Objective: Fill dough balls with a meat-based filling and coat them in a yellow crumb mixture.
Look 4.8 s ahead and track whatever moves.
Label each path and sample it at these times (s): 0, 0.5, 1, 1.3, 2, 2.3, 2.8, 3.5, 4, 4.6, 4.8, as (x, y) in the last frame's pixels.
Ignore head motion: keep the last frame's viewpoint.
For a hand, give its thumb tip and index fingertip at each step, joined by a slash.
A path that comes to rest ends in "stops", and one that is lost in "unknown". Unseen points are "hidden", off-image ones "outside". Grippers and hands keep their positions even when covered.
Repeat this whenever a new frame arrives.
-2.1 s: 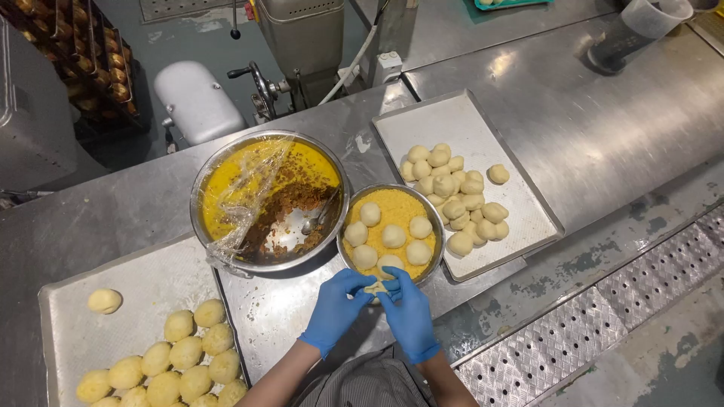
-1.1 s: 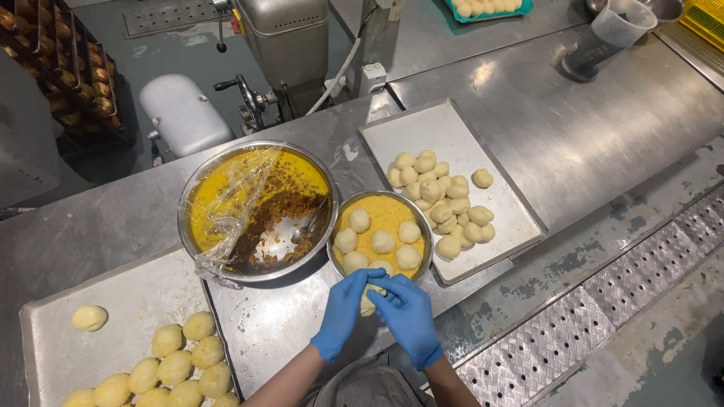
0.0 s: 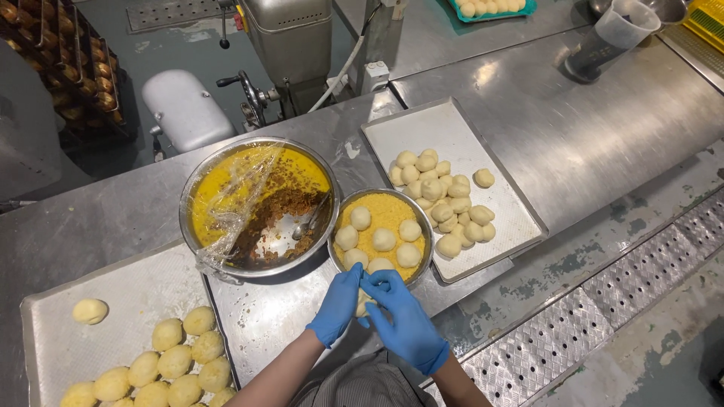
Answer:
filled dough ball: (364, 301) (364, 291) (358, 271) (358, 263) (364, 283) (390, 199) (385, 206) stops
pale dough piece: (89, 311) (89, 311) (89, 311) (89, 311) (89, 311) (89, 311) (89, 311) (103, 285) (311, 293) (354, 314) (355, 311)
left hand: (358, 265)/(372, 285) (356, 265)/(378, 272) (339, 252)/(356, 248) (353, 252)/(358, 243) (366, 275)/(338, 240) (340, 294)/(333, 275) (135, 308)/(134, 308) (108, 283)/(95, 287) (292, 273)/(316, 282) (336, 277)/(350, 292) (334, 274)/(345, 295)
right hand: (369, 308)/(360, 281) (372, 294)/(363, 272) (370, 302)/(380, 263) (360, 311)/(356, 278) (379, 275)/(362, 261) (382, 224)/(379, 207) (370, 215)/(366, 195) (341, 271)/(336, 261) (314, 297)/(317, 289) (361, 283)/(355, 290) (369, 278)/(357, 283)

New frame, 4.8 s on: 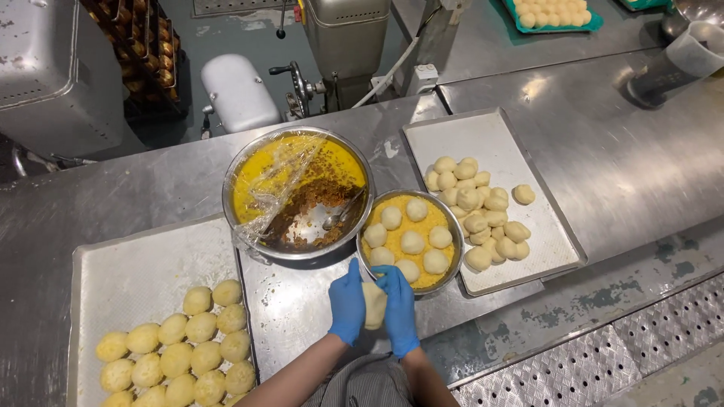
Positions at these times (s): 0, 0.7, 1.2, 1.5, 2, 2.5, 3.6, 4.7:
pale dough piece: (373, 303) (380, 281) (394, 286) (391, 279) (388, 280) (397, 290) (423, 292) (419, 295)
left hand: (356, 264)/(364, 287) (371, 266)/(378, 265) (382, 278)/(384, 267) (380, 272)/(385, 269) (391, 284)/(386, 271) (397, 281)/(399, 269) (414, 280)/(426, 276) (406, 250)/(416, 275)
right hand: (391, 273)/(378, 276) (398, 277)/(390, 275) (401, 274)/(397, 277) (413, 267)/(400, 271) (407, 273)/(402, 279) (414, 281)/(411, 283) (430, 280)/(424, 283) (423, 274)/(427, 279)

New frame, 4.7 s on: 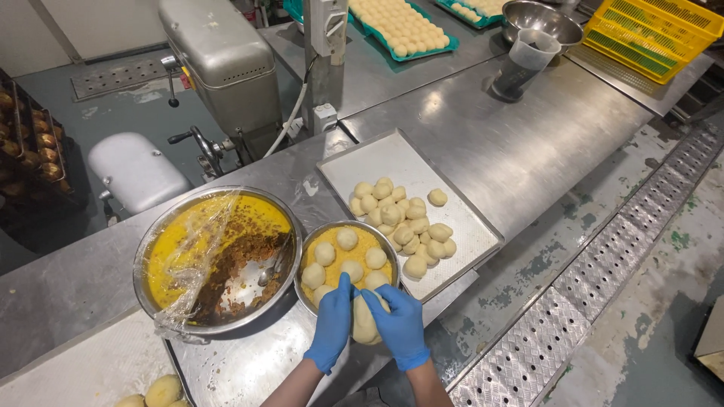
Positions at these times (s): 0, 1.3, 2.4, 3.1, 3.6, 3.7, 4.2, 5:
pale dough piece: (365, 317) (369, 309) (371, 319) (372, 307) (333, 325) (321, 329) (295, 359) (289, 339)
left hand: (346, 278)/(363, 299) (349, 278)/(354, 285) (346, 286)/(363, 291) (367, 294)/(376, 278) (327, 319)/(335, 304) (316, 328)/(323, 306) (288, 365)/(292, 339) (281, 349)/(284, 323)
right hand: (367, 295)/(373, 299) (366, 315)/(370, 304) (391, 294)/(382, 316) (381, 304)/(390, 286) (334, 326)/(342, 292) (320, 336)/(325, 302) (290, 248)/(284, 244) (274, 255)/(271, 253)

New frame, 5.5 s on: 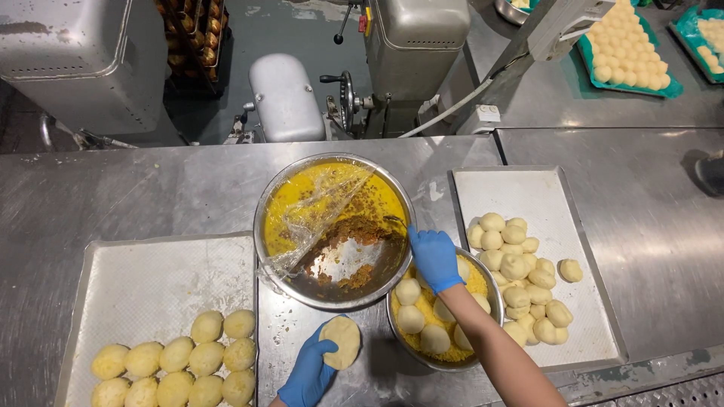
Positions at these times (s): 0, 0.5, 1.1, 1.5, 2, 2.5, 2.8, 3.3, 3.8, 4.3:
pale dough piece: (339, 341) (328, 335) (321, 334) (312, 333) (308, 333) (309, 332) (308, 332) (300, 331) stops
metal spoon: (399, 227) (392, 235) (381, 246) (364, 261) (364, 261) (361, 274) (358, 284) (348, 280) (341, 273) (327, 278)
left hand: (333, 349)/(341, 320) (322, 343)/(330, 315) (315, 341)/(323, 313) (307, 341)/(313, 313) (302, 340)/(309, 312) (303, 339)/(309, 311) (302, 338)/(309, 310) (293, 338)/(301, 309) stops
right hand: (420, 243)/(413, 227) (406, 246)/(406, 243) (397, 260)/(392, 247) (381, 271)/(377, 267) (383, 266)/(375, 260) (383, 278)/(373, 271) (384, 286)/(375, 280) (364, 281)/(359, 274) (354, 283)/(351, 275) (352, 293)/(338, 279)

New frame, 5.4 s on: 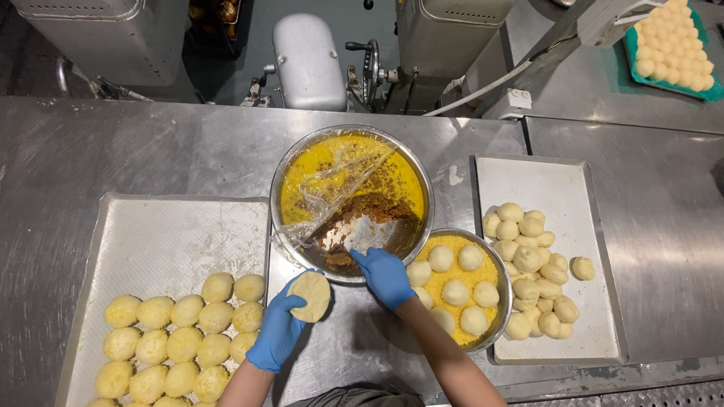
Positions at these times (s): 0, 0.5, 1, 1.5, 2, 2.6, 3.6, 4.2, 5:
pale dough piece: (309, 296) (310, 296) (306, 295) (345, 259) (372, 244) (360, 255) (370, 255) (376, 258) (365, 249)
metal spoon: (344, 250) (369, 250) (366, 260) (375, 232) (390, 247) (382, 255) (405, 255) (401, 260) (368, 257)
left hand: (302, 302)/(311, 275) (303, 302)/(313, 273) (299, 300)/(306, 272) (331, 256)/(348, 241) (355, 241)/(371, 221) (355, 251)/(362, 224) (361, 255)/(368, 222) (375, 269)/(373, 228) (350, 246)/(357, 215)
right hand: (362, 264)/(353, 253) (386, 255)/(375, 248) (386, 267)/(379, 260) (395, 265)/(389, 247) (409, 292)/(407, 268) (405, 278)/(398, 268) (420, 295)/(421, 280) (422, 310)/(420, 290) (385, 312)/(377, 283)

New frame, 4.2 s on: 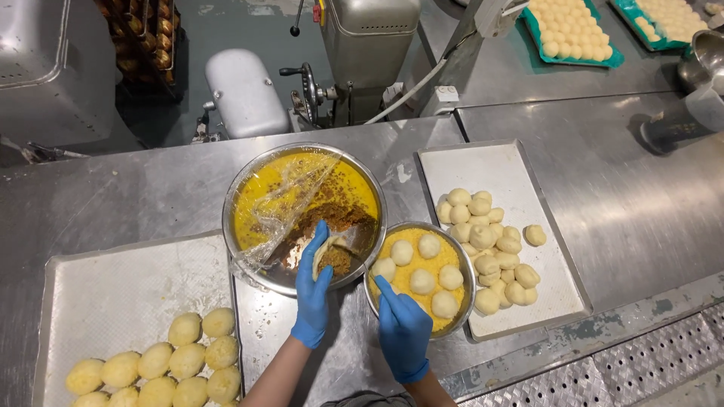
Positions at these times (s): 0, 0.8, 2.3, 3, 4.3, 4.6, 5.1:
pale dough piece: (331, 258) (324, 253) (418, 346) (432, 365) (424, 378) (440, 360) (440, 371)
metal spoon: (356, 254) (331, 262) (364, 246) stops
left hand: (332, 268)/(324, 230) (308, 253)/(311, 224) (418, 351)/(423, 312) (431, 369)/(458, 334) (425, 365)/(421, 347) (429, 362)/(427, 347) (433, 373)/(442, 357)
right hand: (386, 297)/(380, 279) (358, 310)/(344, 284) (440, 363)/(441, 351) (437, 369)/(444, 344) (435, 393)/(436, 382) (456, 380)/(464, 359) (447, 383)/(447, 370)

